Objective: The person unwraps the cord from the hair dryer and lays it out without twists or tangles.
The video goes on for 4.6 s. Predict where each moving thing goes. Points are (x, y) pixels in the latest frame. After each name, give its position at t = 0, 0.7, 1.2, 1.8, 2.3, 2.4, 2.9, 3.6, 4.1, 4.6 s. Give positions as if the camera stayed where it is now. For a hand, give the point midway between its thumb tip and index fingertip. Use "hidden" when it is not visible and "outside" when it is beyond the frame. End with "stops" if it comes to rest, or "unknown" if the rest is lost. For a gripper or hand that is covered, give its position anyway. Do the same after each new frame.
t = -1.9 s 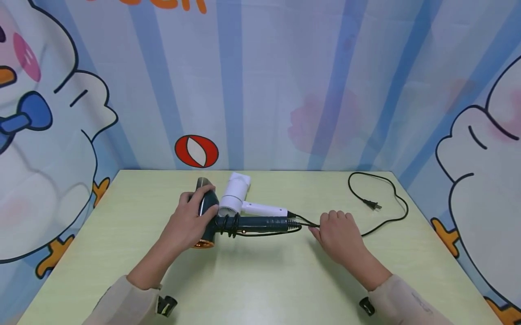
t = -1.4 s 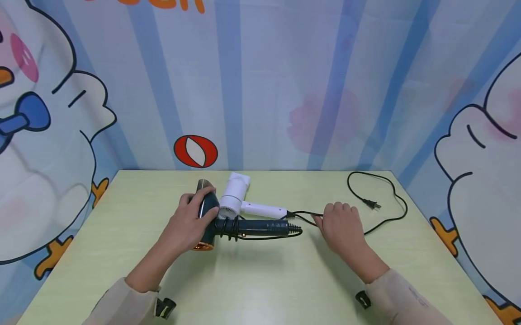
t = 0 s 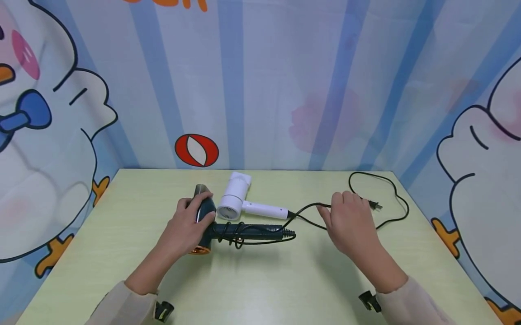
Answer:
dark teal hair dryer with black cord: (224, 231) (224, 227) (221, 223) (221, 221) (221, 220) (221, 220) (221, 220) (221, 220) (221, 222) (221, 224)
left hand: (215, 199) (214, 197) (210, 193) stops
right hand: (323, 209) (322, 231) (318, 243) (314, 253) (313, 251) (313, 248) (314, 240) (317, 225) (317, 216) (317, 209)

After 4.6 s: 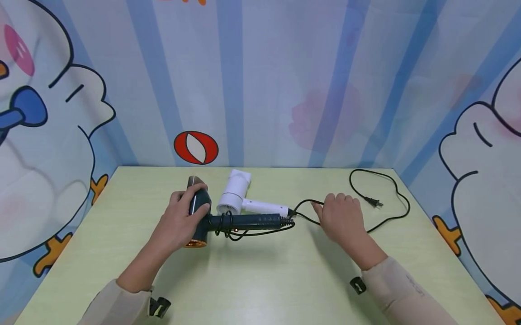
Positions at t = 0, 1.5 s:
right hand: (318, 207) (322, 190)

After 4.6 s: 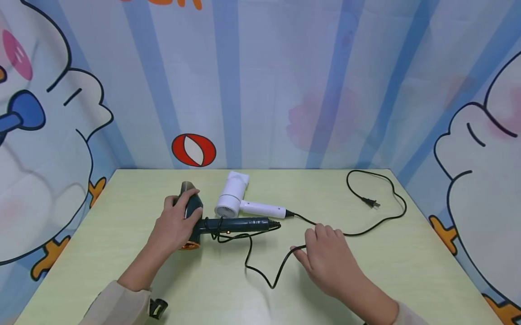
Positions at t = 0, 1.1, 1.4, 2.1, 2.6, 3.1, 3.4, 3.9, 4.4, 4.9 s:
dark teal hair dryer with black cord: (212, 226) (205, 229) (205, 229) (205, 236) (214, 244) (225, 243) stops
left hand: (203, 196) (195, 199) (195, 200) (194, 206) (202, 212) (212, 211) (215, 209) (217, 209) (215, 208) (212, 208)
right hand: (301, 244) (339, 266) (357, 279) (370, 276) (370, 267) (354, 261) (345, 254) (323, 209) (315, 209) (291, 229)

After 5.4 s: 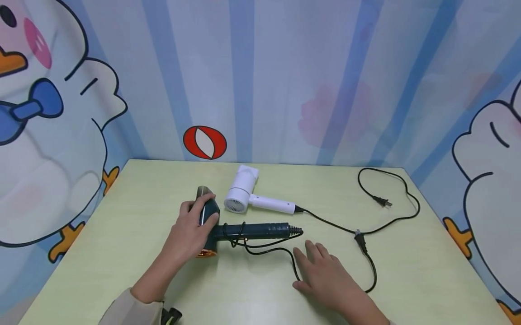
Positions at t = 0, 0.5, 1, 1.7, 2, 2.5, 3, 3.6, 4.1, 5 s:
dark teal hair dryer with black cord: (231, 232) (230, 232) (228, 231) (229, 232) (228, 235) (229, 238) (229, 240) (231, 243) (231, 244) (225, 236)
right hand: (291, 258) (294, 263) (306, 270) (312, 267) (316, 252) (321, 232) (320, 229) (320, 220) (321, 220) (320, 226)

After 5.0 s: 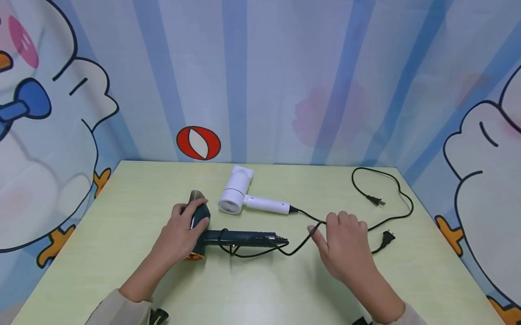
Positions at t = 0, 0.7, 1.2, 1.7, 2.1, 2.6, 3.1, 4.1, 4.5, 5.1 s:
dark teal hair dryer with black cord: (219, 237) (217, 231) (218, 229) (217, 225) (216, 223) (214, 221) (213, 220) (216, 226) (216, 232) (216, 237)
left hand: (211, 205) (209, 200) (208, 197) (206, 194) (205, 193) (203, 190) unknown
right hand: (314, 227) (311, 246) (307, 251) (305, 256) (303, 258) (300, 257) (299, 251) (302, 225) (305, 216) (308, 202)

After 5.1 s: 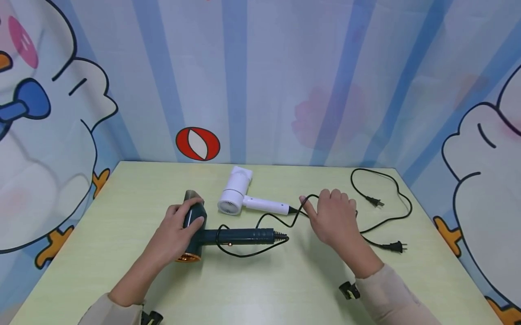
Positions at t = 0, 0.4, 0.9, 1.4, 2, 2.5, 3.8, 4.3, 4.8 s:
dark teal hair dryer with black cord: (216, 237) (215, 238) (214, 236) (212, 234) (207, 226) (204, 226) (195, 226) (194, 227) (186, 228)
left hand: (206, 204) (206, 205) (204, 204) (202, 202) (197, 197) (194, 197) (186, 196) (185, 198) (179, 200)
right hand: (308, 203) (309, 202) (316, 202) (317, 210) (305, 253) (311, 259) (347, 244) (395, 220) (420, 243)

